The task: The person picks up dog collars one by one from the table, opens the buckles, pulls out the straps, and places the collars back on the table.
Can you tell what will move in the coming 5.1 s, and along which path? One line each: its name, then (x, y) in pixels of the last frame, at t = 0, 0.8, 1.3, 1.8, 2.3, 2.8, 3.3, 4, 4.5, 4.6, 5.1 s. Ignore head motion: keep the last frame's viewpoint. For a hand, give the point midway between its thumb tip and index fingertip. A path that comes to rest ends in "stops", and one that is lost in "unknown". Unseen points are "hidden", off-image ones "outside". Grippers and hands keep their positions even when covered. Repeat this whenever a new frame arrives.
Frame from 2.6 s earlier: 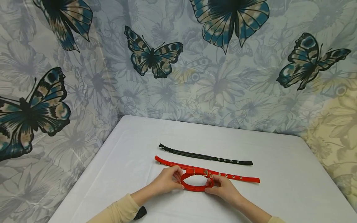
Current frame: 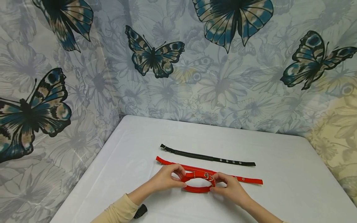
right hand: (215, 185) (214, 182) (214, 182) (213, 181) (212, 180) (211, 179) (209, 179) (204, 179) (204, 179) stops

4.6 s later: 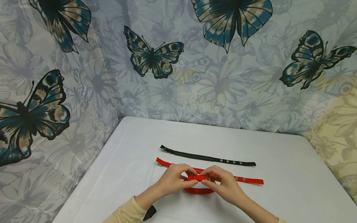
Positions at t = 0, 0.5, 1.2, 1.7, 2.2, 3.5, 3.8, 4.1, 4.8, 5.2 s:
red dog collar: (199, 184) (199, 183) (199, 183) (199, 184) (199, 183) (198, 184) (197, 183) (196, 185) (191, 186) (190, 187)
left hand: (202, 180) (201, 179) (202, 179) (203, 180) (202, 178) (200, 173) (199, 172) (198, 172) (202, 172) (204, 173)
right hand: (206, 180) (206, 178) (207, 177) (204, 179) (205, 177) (204, 165) (207, 161) (209, 158) (207, 161) (206, 162)

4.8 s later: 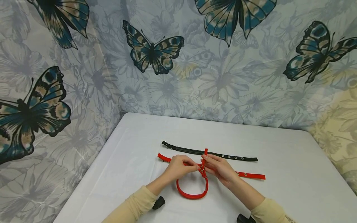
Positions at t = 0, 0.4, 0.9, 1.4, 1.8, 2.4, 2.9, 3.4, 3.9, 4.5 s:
left hand: (203, 168) (205, 169) (204, 170) (202, 169) (199, 166) (198, 166) stops
right hand: (208, 157) (207, 158) (207, 158) (206, 163) (207, 178) (205, 173) stops

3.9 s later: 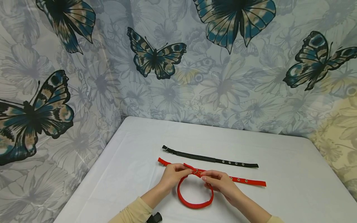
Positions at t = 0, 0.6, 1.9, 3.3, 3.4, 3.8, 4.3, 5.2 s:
red dog collar: (196, 190) (197, 190) (199, 192) (201, 194) (201, 194) (202, 195) (203, 193) (209, 193)
left hand: (196, 171) (196, 172) (196, 171) (197, 178) (197, 178) (194, 176) (190, 172) (174, 177)
right hand: (206, 176) (206, 176) (207, 177) (205, 175) (205, 175) (209, 175) (217, 175) (258, 190)

